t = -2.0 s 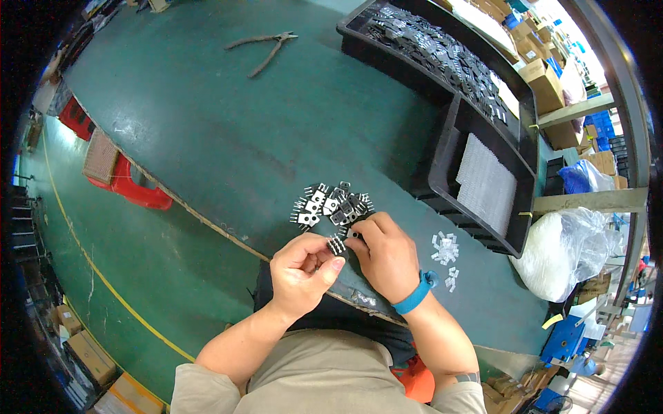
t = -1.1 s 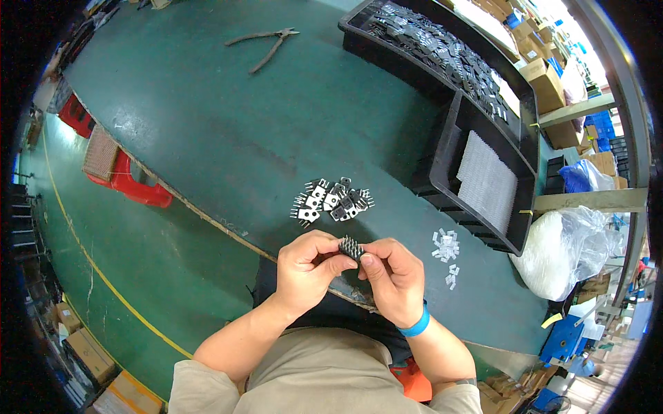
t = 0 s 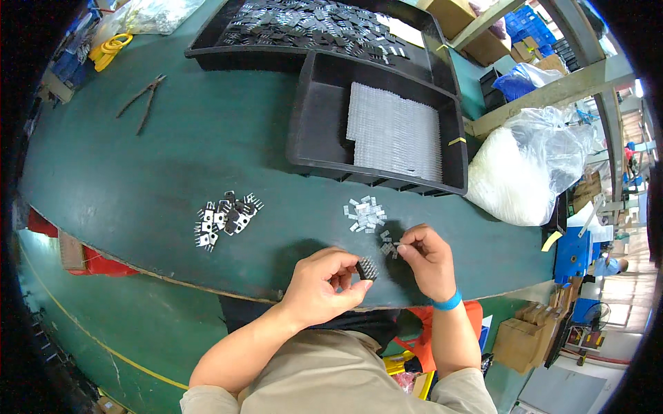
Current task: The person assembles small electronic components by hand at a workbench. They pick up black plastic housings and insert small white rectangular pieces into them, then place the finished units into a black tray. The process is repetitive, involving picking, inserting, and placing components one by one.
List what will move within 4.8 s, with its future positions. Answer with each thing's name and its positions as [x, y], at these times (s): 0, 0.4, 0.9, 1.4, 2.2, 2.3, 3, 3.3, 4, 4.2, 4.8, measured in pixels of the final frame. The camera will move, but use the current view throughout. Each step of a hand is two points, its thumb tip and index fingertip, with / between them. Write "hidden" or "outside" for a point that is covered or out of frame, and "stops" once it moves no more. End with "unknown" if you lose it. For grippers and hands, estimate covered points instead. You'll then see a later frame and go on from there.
small translucent white sleeve: [396, 245] [398, 260] [369, 268] [368, 271] hidden hidden hidden hidden hidden hidden hidden
small translucent white sleeve: hidden hidden hidden hidden hidden hidden [384, 243] [382, 260] [371, 272] hidden hidden
right hand: [399, 249]/[402, 244] [399, 263]/[403, 256] [372, 270]/[375, 264] [388, 272]/[380, 264] [392, 267]/[382, 256] [392, 266]/[384, 255] [390, 246]/[394, 240] [387, 265]/[395, 257] [393, 275]/[389, 268] [402, 270]/[395, 262] [387, 256]/[390, 246]

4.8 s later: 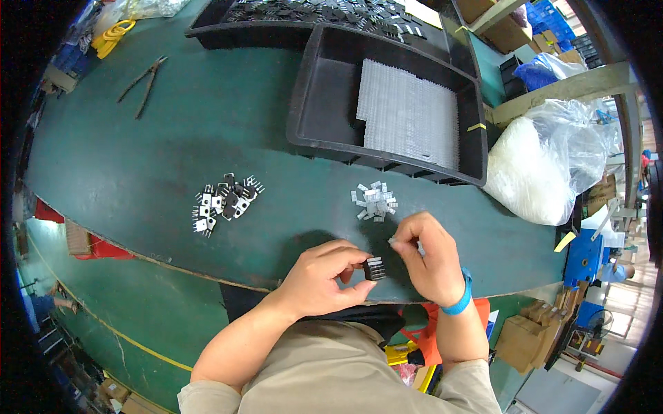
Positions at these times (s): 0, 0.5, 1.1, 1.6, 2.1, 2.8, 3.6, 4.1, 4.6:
small translucent white sleeve: [393, 241] [385, 262] [379, 267] [379, 266] hidden hidden hidden hidden hidden
right hand: [395, 247]/[399, 238] [393, 268]/[396, 261] [399, 273]/[394, 262] [401, 275]/[392, 267] [390, 270]/[391, 246] [404, 248]/[402, 241] [393, 273]/[387, 265] [404, 274]/[391, 266] [386, 276]/[392, 247]

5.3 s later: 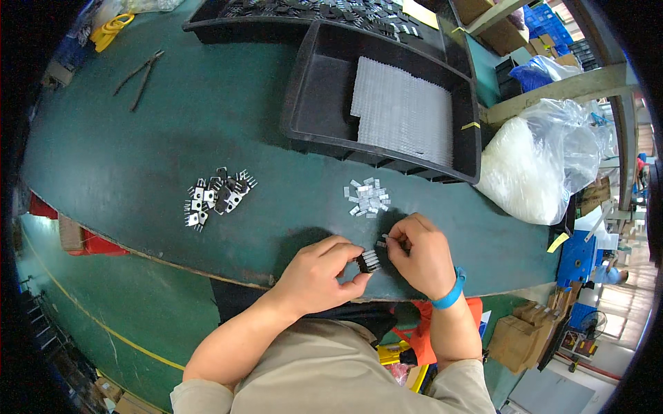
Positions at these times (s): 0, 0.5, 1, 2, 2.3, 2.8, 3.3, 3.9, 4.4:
small translucent white sleeve: [385, 236] [384, 263] [373, 265] hidden hidden hidden hidden hidden hidden
small translucent white sleeve: hidden hidden hidden hidden hidden [390, 234] [378, 266] [373, 265] [372, 265]
right hand: [394, 240]/[397, 234] [393, 265]/[393, 259] [389, 273]/[380, 267] [393, 251]/[393, 238] [393, 250]/[396, 242] [398, 242]/[399, 235] [387, 270]/[389, 262] [393, 274]/[391, 265] [385, 284]/[380, 273]

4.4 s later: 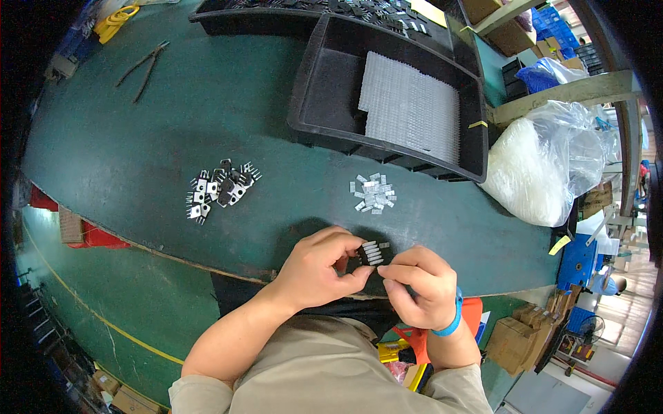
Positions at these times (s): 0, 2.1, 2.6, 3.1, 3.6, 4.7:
stack of black three-pin components: [371, 254] [353, 149] [344, 124] [338, 126] [335, 124] hidden
left hand: [365, 271]/[363, 247] [340, 175]/[357, 139] [338, 135]/[338, 114] [334, 135]/[331, 114] [331, 134]/[323, 113] [330, 140]/[317, 131]
right hand: [388, 281]/[384, 271] [370, 280]/[366, 235] [353, 296]/[340, 273] stops

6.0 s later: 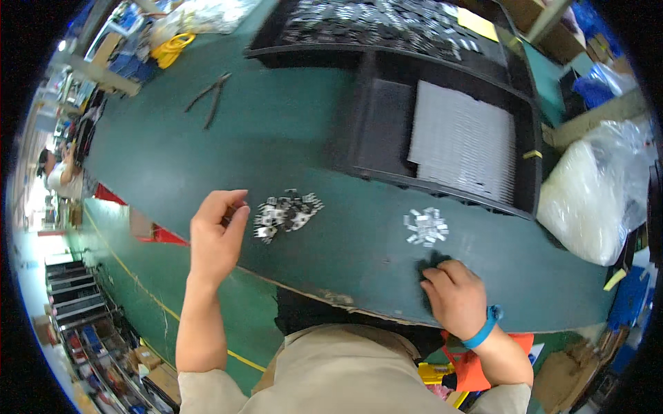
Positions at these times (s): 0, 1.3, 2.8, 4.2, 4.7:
left hand: [246, 215]/[242, 194] [334, 261]/[336, 253] [335, 268]/[335, 261] [323, 259]/[319, 252] [326, 263]/[321, 252]
right hand: [429, 286]/[428, 275] [341, 269]/[332, 244] [343, 265]/[345, 256] [355, 219]/[360, 207] [333, 258]/[338, 251]

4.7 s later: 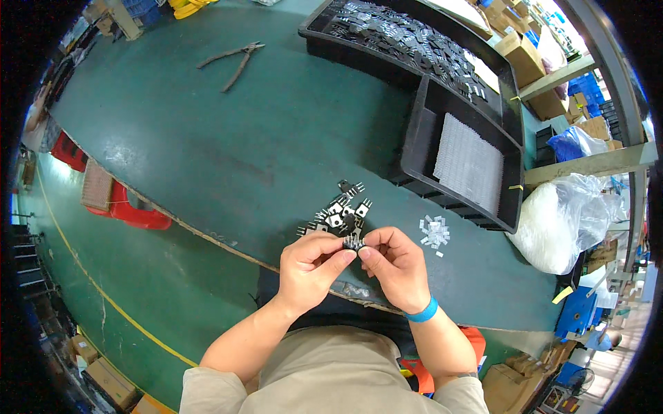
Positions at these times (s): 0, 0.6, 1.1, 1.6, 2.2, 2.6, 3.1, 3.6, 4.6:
stack of black three-pin components: [352, 243] [331, 231] [333, 232] [349, 245] [347, 257] [312, 233] [367, 253] [389, 259] [414, 275]
small translucent white sleeve: hidden hidden hidden hidden hidden hidden hidden [433, 246] [424, 263]
left hand: [350, 257]/[347, 245] [331, 245]/[328, 234] [333, 243]/[329, 236] [349, 256]/[345, 245] [344, 269]/[339, 258] [315, 247]/[310, 237] [367, 268]/[359, 251] [387, 274]/[386, 258] [409, 289]/[412, 268]
right hand: [359, 251]/[363, 245] [359, 242]/[367, 222] [353, 257]/[354, 248] [359, 263]/[360, 252] [356, 267]/[359, 260] [359, 234]/[363, 226] [373, 266]/[377, 264] [436, 254]/[440, 245] [428, 265]/[431, 258]

